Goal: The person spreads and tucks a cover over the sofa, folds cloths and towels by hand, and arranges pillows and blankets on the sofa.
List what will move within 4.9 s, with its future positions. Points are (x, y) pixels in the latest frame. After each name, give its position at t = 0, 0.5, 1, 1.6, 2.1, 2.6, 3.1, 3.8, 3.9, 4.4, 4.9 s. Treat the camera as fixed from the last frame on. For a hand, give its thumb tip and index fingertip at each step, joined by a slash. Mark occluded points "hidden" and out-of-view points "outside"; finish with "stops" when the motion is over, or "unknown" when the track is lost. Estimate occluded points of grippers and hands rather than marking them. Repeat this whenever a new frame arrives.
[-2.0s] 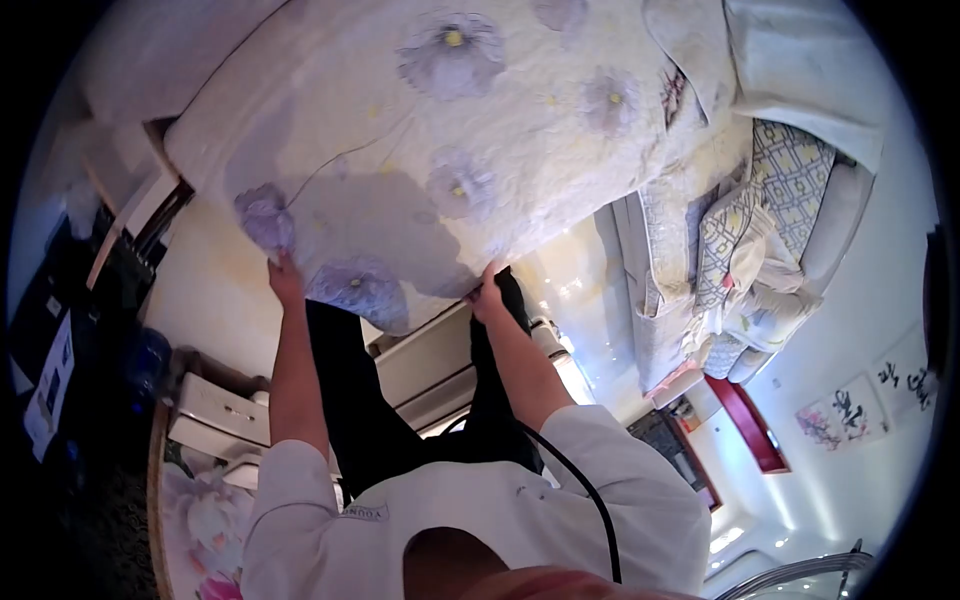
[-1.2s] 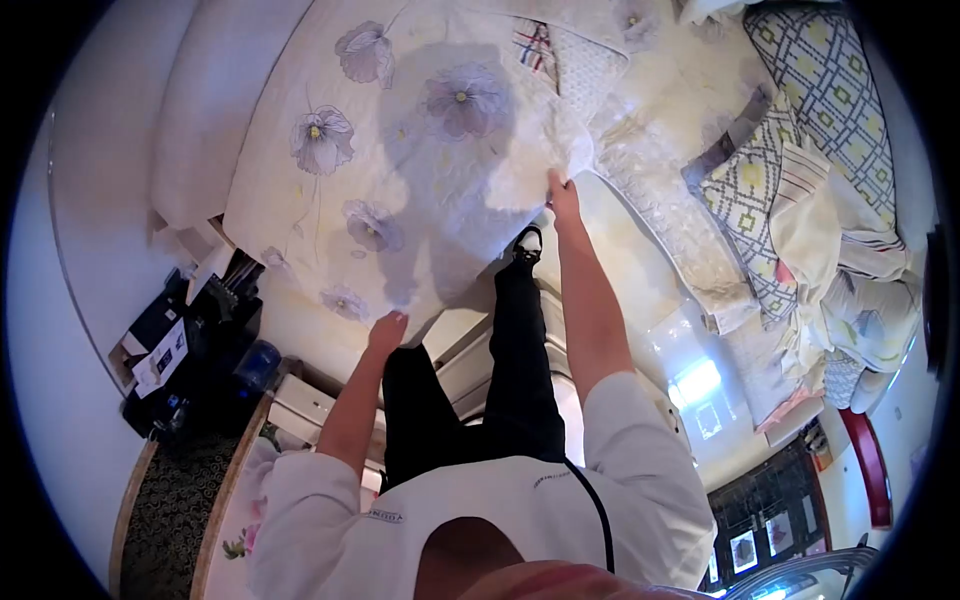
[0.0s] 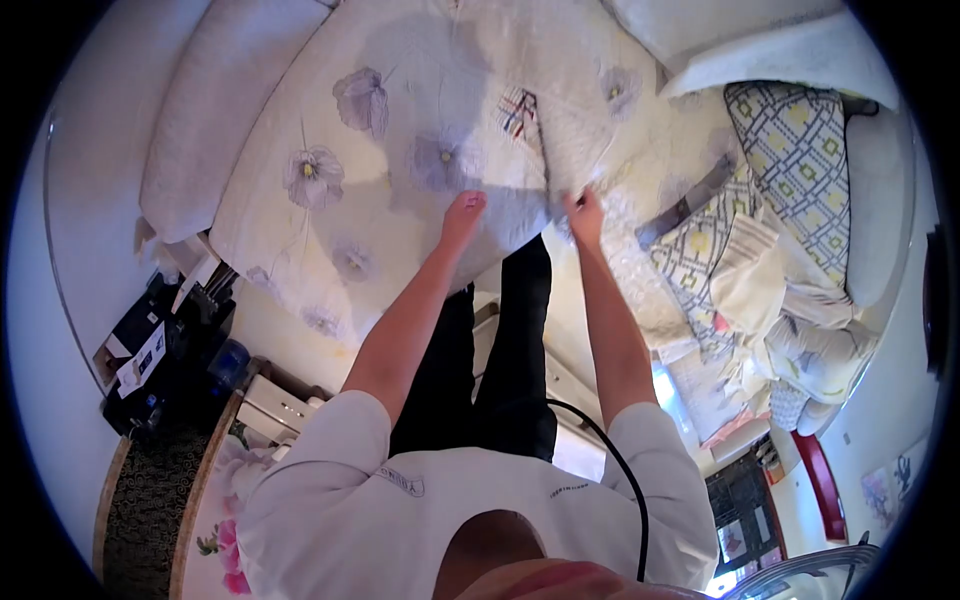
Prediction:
floral quilted sofa cover: (622, 127) (598, 86) (505, 29) (496, 28) (574, 19) (621, 73) (606, 112) stops
white towel with red and blue stripes: (518, 112) (518, 112) (518, 112) (518, 112) (518, 112) (527, 86) (386, 99) hidden hidden hidden (841, 384)
left hand: (486, 199)/(482, 197) (488, 39)/(488, 48) (342, 34)/(327, 34) (359, 48)/(349, 48) (463, 1)/outside (472, 14)/(462, 20) outside unknown
right hand: (568, 194)/(576, 191) (546, 177)/(546, 178) (499, 62)/(498, 59) (385, 27)/(372, 2) (566, 44)/(572, 55) (668, 29)/(675, 31) (452, 16)/outside unknown

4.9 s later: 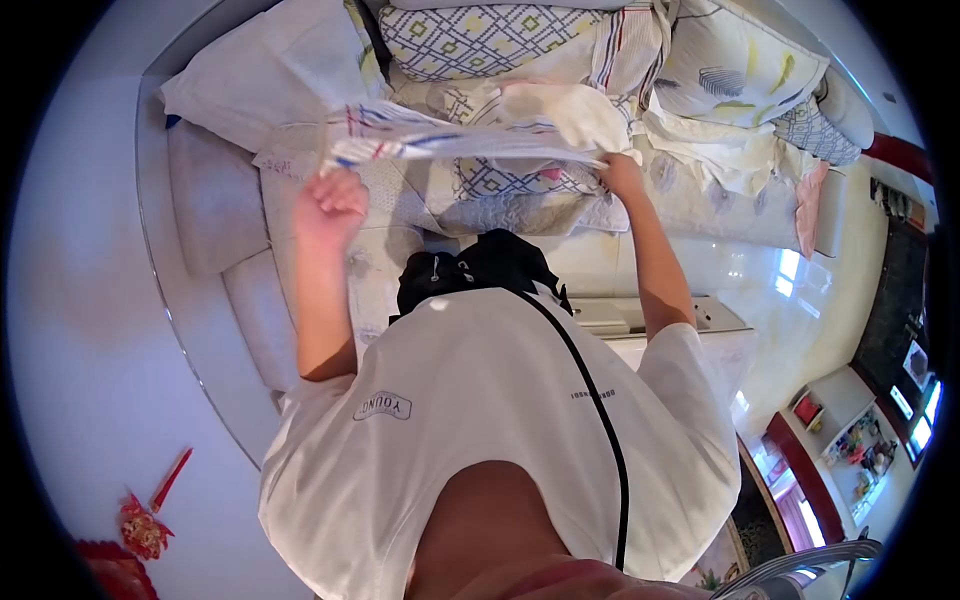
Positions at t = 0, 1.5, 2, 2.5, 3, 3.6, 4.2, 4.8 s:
floral quilted sofa cover: (413, 187) (334, 184) (272, 247) (287, 250) (289, 252) (294, 244) (296, 239) (297, 224)
white towel with red and blue stripes: (458, 138) (477, 145) stops
left hand: (323, 170)/(316, 190) (334, 264)/(341, 262) (279, 258)/(276, 260) (280, 269)/(283, 272) (272, 273)/(274, 276) (275, 254)/(267, 260) (272, 263)/(269, 268) (266, 255)/(265, 259)
right hand: (593, 173)/(598, 166) (347, 165)/(357, 150) (298, 271)/(294, 267) (269, 238)/(259, 241) (257, 244)/(255, 243) (273, 248)/(266, 246) (264, 235)/(260, 236) (258, 220)/(253, 216)

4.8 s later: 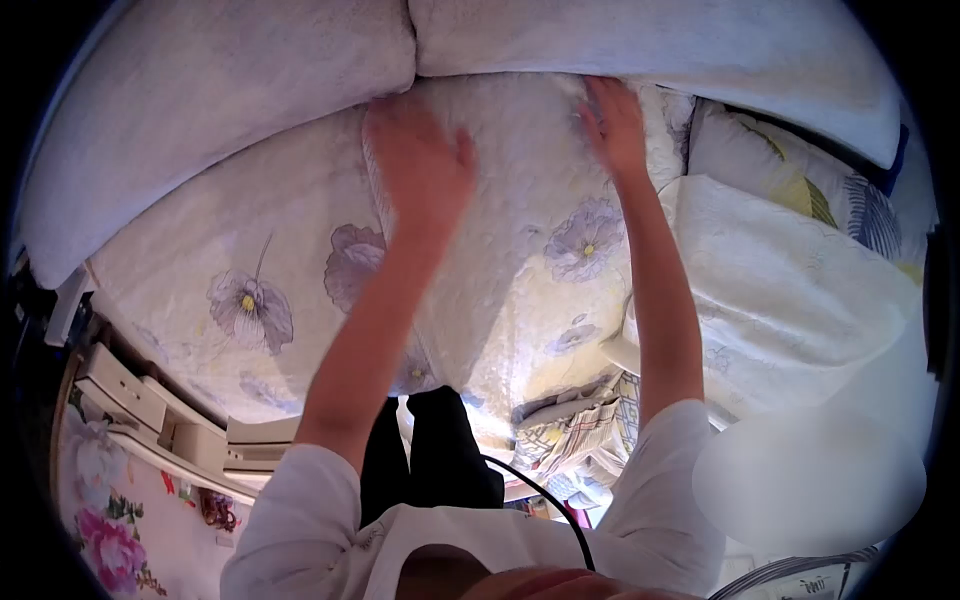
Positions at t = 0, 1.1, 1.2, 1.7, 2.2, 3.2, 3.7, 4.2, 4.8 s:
floral quilted sofa cover: (540, 255) (510, 309) (510, 309) (489, 334) (479, 355) (451, 415) (464, 426) (488, 381) (486, 387)
left hand: (465, 131)/(440, 105) (315, 321)/(294, 302) (299, 323)/(274, 307) (384, 381)/(378, 377) (446, 380)/(431, 365) (453, 406)/(440, 396) (479, 412)/(476, 412) (484, 407)/(474, 399) (477, 431)/(479, 424)
right hand: (584, 105)/(597, 78) (420, 383)/(447, 362) (426, 391)/(455, 371) (446, 405)/(441, 396) (450, 419)/(449, 416) (461, 441)/(454, 438) (489, 441)/(491, 438) (487, 434)/(484, 428) (491, 482)/(487, 473)

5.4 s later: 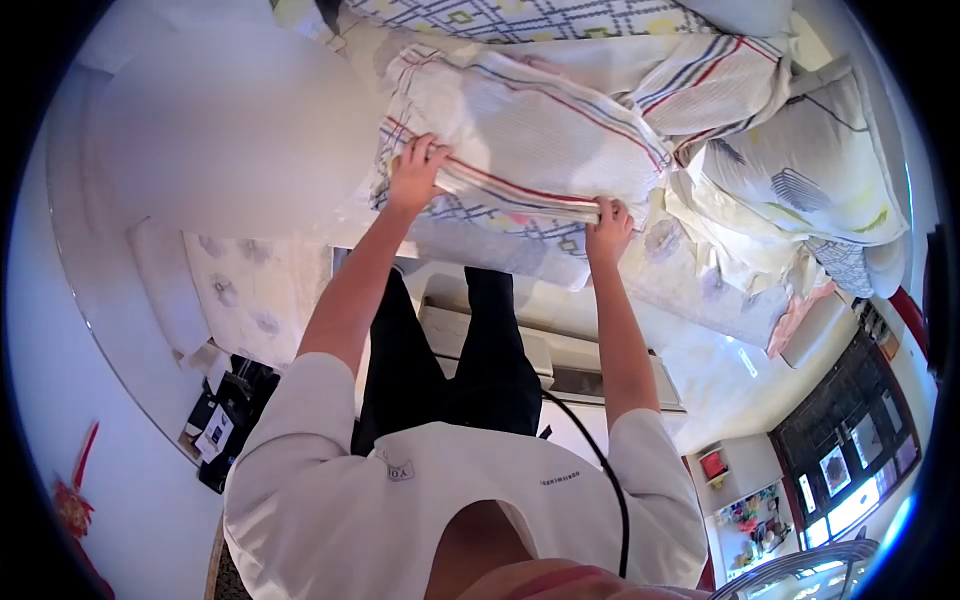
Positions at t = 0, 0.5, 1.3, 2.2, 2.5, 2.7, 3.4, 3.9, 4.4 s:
white towel with red and blue stripes: (518, 135) (518, 119) (171, 130) (203, 184) (231, 185) (222, 209) (178, 144) (239, 103) (239, 103)
cream towel with striped border: hidden (549, 169) hidden (224, 201) (254, 173) stops
left hand: (440, 188)/(447, 153) (372, 142)/(366, 122) (81, 245)/(76, 239) (136, 251)/(125, 246) (170, 268)/(165, 260) (141, 267)/(136, 260) (138, 243)/(144, 240) (274, 155)/(277, 154) (271, 140)/(276, 144)
right hand: (588, 224)/(600, 200) (646, 207)/(650, 188) (188, 108)/(186, 76) (215, 157)/(207, 143) (267, 162)/(262, 152) (231, 134)/(228, 125) (228, 134)/(232, 136) (327, 233)/(328, 240) (426, 258)/(441, 250)

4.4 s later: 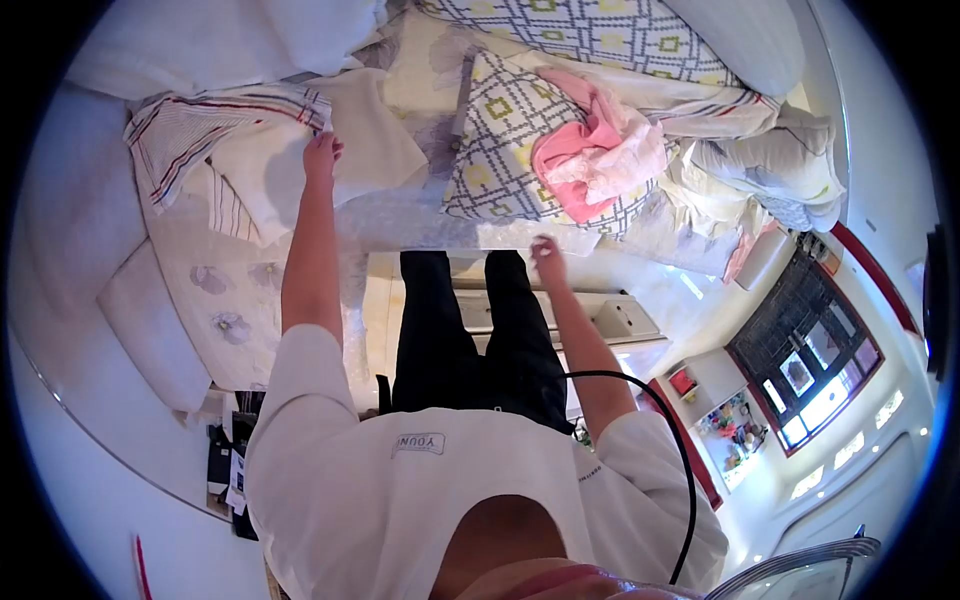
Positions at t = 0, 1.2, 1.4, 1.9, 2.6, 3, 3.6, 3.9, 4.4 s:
geometric patterned pillow: (525, 150) (574, 277) (456, 380) (300, 295) (280, 268) stops
bright pink cloth: (570, 150) (629, 194) (606, 247) (591, 219) (358, 441) (357, 494) (315, 465) (329, 436) (322, 426)
pale pink cloth: (622, 162) (644, 201) (614, 249) (613, 200) (397, 417) (410, 507) (419, 180) (499, 165) (448, 417)
left hand: (330, 134)/(334, 138) (526, 327)/(508, 319) (422, 447)/(409, 435) (314, 386)/(313, 377) (421, 427)/(386, 422) (348, 526)/(330, 523) (336, 535)/(325, 524) (333, 480)/(325, 466) (308, 499)/(306, 480)
right hand: (532, 245)/(541, 236) (623, 245)/(621, 236) (609, 279)/(606, 263) (607, 228)/(611, 215) (412, 422)/(398, 405) (389, 498)/(381, 481) (480, 126)/(477, 125) (523, 131)/(523, 136) (368, 450)/(336, 441)

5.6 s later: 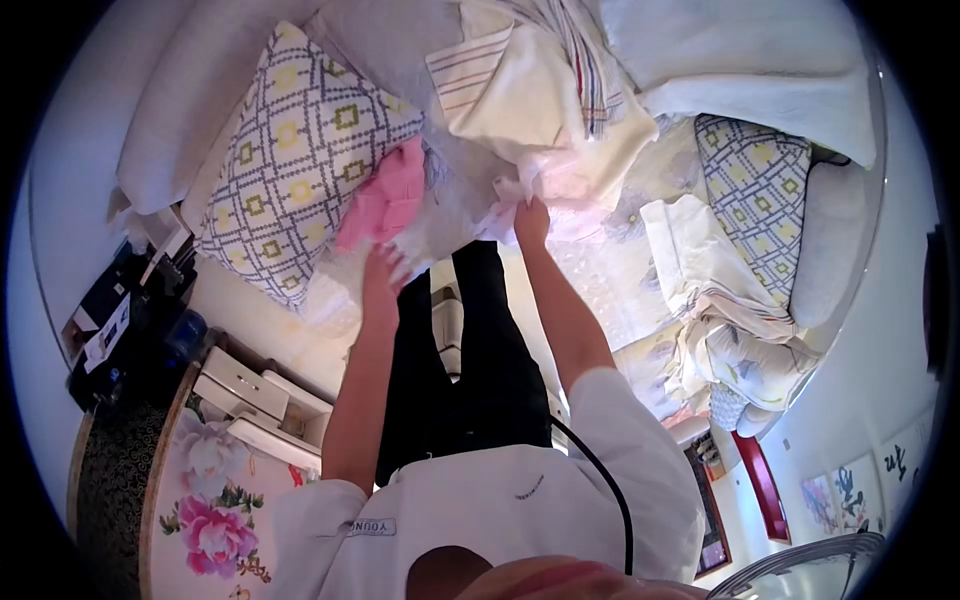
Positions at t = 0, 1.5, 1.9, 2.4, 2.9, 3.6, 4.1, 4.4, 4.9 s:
pale pink cloth: (552, 195) outside (191, 570) (146, 551) (144, 549) (81, 433) (190, 441) (118, 398) (233, 185)
left hand: (386, 256)/(384, 244) (245, 594)/(225, 579) (153, 564)/(140, 552) (164, 527)/(157, 525) (140, 528)/(137, 525) (141, 460)/(134, 457) (155, 442)/(151, 435) (122, 419)/(117, 409) (215, 322)/(204, 310)
right hand: (520, 201)/(528, 203) outside (214, 571)/(198, 544) (178, 567)/(153, 538) unknown

